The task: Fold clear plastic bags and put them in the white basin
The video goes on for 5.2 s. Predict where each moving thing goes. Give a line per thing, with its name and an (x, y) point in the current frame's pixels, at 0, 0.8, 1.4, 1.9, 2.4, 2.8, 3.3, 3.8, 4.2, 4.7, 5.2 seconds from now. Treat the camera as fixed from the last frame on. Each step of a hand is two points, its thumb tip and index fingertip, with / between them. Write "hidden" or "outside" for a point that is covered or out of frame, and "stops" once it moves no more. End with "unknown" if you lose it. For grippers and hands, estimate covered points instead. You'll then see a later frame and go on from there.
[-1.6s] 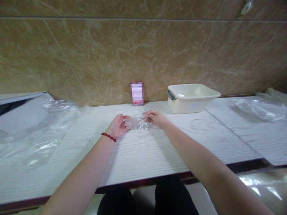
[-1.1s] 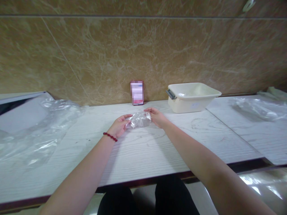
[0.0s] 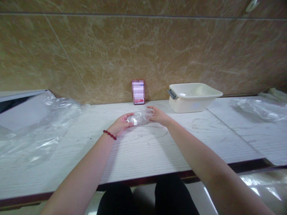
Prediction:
clear plastic bag: (140, 118) (141, 121) (143, 119) (142, 122) (140, 123) (137, 123) (139, 121) (137, 115) (139, 114) (139, 113) (139, 120)
left hand: (135, 124)/(135, 114) (133, 125)/(135, 115) (134, 125)/(136, 113) (134, 128)/(137, 116) (137, 127)/(139, 120) (136, 127)/(139, 120) (133, 121)/(133, 117) (132, 116)/(130, 111) (133, 116)/(130, 111) (135, 117)/(128, 109) (135, 117)/(133, 109)
right hand: (147, 118)/(147, 107) (152, 117)/(146, 116) (153, 109)/(149, 108) (148, 121)/(149, 117) (133, 128)/(133, 118) (135, 130)/(138, 120) (147, 115)/(150, 110) (139, 118)/(137, 121) (141, 117)/(143, 117) stops

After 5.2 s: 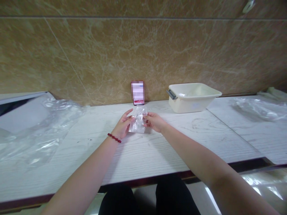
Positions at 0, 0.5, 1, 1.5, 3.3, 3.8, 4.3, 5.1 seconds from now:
clear plastic bag: (139, 121) (139, 121) (140, 119) (146, 108) (183, 93) stops
left hand: (135, 118)/(133, 110) (138, 119)/(138, 113) (137, 118)/(136, 110) (135, 117)/(134, 110) (136, 117)/(137, 114) stops
right hand: (142, 117)/(143, 116) (143, 116)/(144, 117) (144, 115)/(145, 114) (152, 102)/(151, 102) (181, 92)/(181, 90) unknown

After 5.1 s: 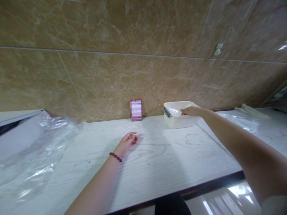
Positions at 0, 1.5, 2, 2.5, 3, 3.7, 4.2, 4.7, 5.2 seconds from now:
clear plastic bag: hidden hidden hidden hidden (25, 172) (42, 155) (118, 143) (128, 151) (127, 149)
left hand: (135, 136)/(136, 134) (136, 137)/(137, 136) (112, 136)/(114, 132) (19, 168)/(32, 153) (20, 158)/(20, 161) (51, 134)/(48, 141) (114, 131)/(108, 141) (114, 128)/(118, 133) (117, 135)/(115, 136)
right hand: (180, 111)/(182, 116) (134, 135)/(132, 137) (134, 135)/(132, 136) (133, 136)/(131, 138) (134, 136)/(131, 138) (133, 136)/(131, 139) (128, 143)/(130, 131) (133, 136)/(134, 141) (138, 130)/(134, 133)

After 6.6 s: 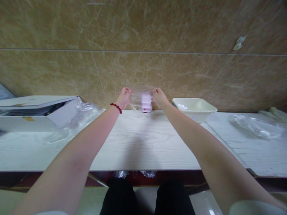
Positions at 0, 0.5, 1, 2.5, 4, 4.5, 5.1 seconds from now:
clear plastic bag: (142, 98) (144, 103) (144, 132) (144, 125) (144, 127) (145, 127) (147, 128)
left hand: (130, 91)/(130, 90) (133, 101)/(133, 101) (135, 142)/(136, 140) (153, 141)/(150, 131) (148, 130)/(150, 127) (147, 129)/(151, 126) (149, 132)/(152, 129)
right hand: (154, 90)/(152, 91) (154, 99)/(153, 98) (153, 138)/(152, 139) (154, 127)/(152, 123) (153, 125)/(153, 125) (159, 124)/(156, 124) (158, 132)/(154, 122)

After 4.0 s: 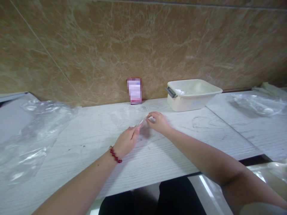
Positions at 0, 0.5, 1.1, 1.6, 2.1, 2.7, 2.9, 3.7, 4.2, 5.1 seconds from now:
left hand: (140, 128)/(144, 124) (139, 128)/(144, 122) (142, 132)/(146, 126) (146, 137)/(147, 128) (154, 154)/(154, 137) unknown
right hand: (147, 120)/(147, 119) (154, 117)/(150, 117) (154, 128)/(148, 116) (157, 117)/(152, 118) (151, 118)/(146, 115) (153, 117)/(155, 109) (147, 122)/(145, 113) (132, 114)/(133, 107) (122, 122)/(122, 114) (158, 114)/(160, 111)

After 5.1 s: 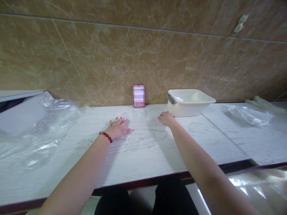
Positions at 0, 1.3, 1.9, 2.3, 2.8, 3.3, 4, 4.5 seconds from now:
left hand: (131, 129)/(128, 120) (144, 122)/(144, 117) (146, 121)/(147, 122) (142, 125)/(144, 123) (141, 125)/(143, 123) (140, 126)/(143, 123) (136, 124)/(139, 122) (154, 137)/(151, 125)
right hand: (158, 118)/(160, 115) (152, 121)/(151, 116) (148, 121)/(148, 118) (153, 125)/(151, 122) (154, 130)/(149, 125) (153, 130)/(148, 124) (154, 133)/(148, 124) (154, 133)/(148, 125)

